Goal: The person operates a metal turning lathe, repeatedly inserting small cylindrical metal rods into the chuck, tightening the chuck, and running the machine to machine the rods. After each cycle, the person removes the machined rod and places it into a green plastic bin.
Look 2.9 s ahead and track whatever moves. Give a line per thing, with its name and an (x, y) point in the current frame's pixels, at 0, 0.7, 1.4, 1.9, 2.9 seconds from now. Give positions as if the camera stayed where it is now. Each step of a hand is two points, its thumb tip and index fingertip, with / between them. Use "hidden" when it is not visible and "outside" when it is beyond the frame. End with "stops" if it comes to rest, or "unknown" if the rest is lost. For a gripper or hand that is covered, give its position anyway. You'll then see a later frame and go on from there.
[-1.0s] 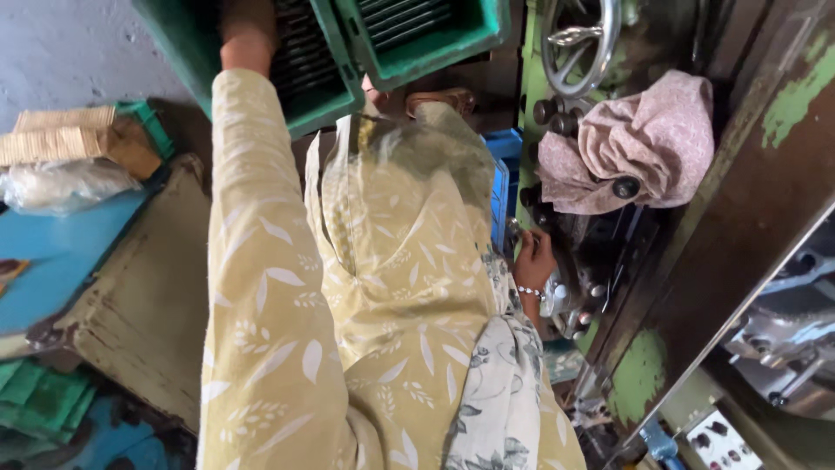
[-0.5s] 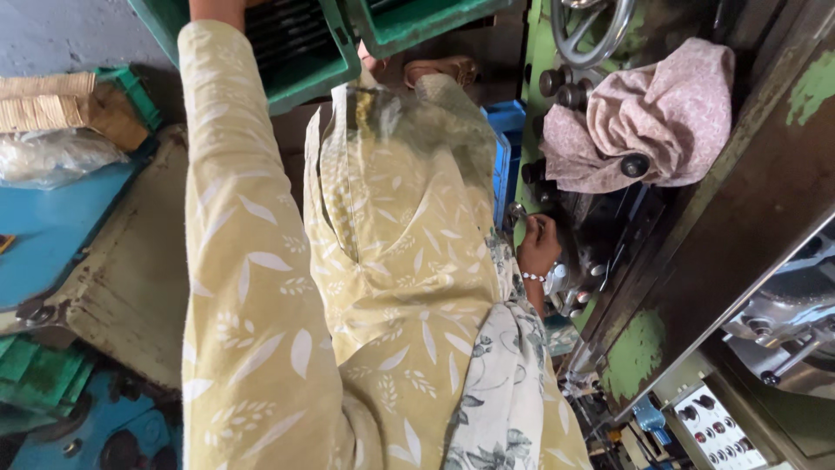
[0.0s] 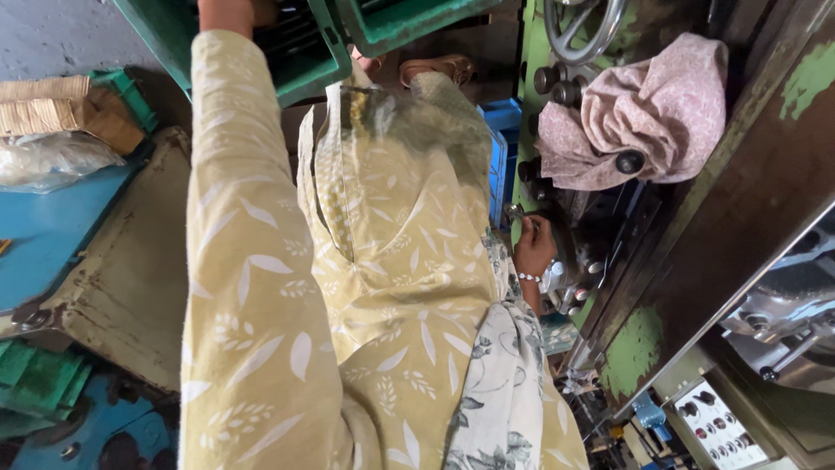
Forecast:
small cylindrical metal rod: hidden hidden hidden outside (704, 284)
small metal clamp ring: (514, 211) (506, 209) (508, 204) (509, 208) (700, 293)
right hand: (527, 218)/(530, 218) (518, 217)/(522, 217) (519, 215)/(521, 216) (521, 215)/(523, 214) (667, 315)/(682, 324)

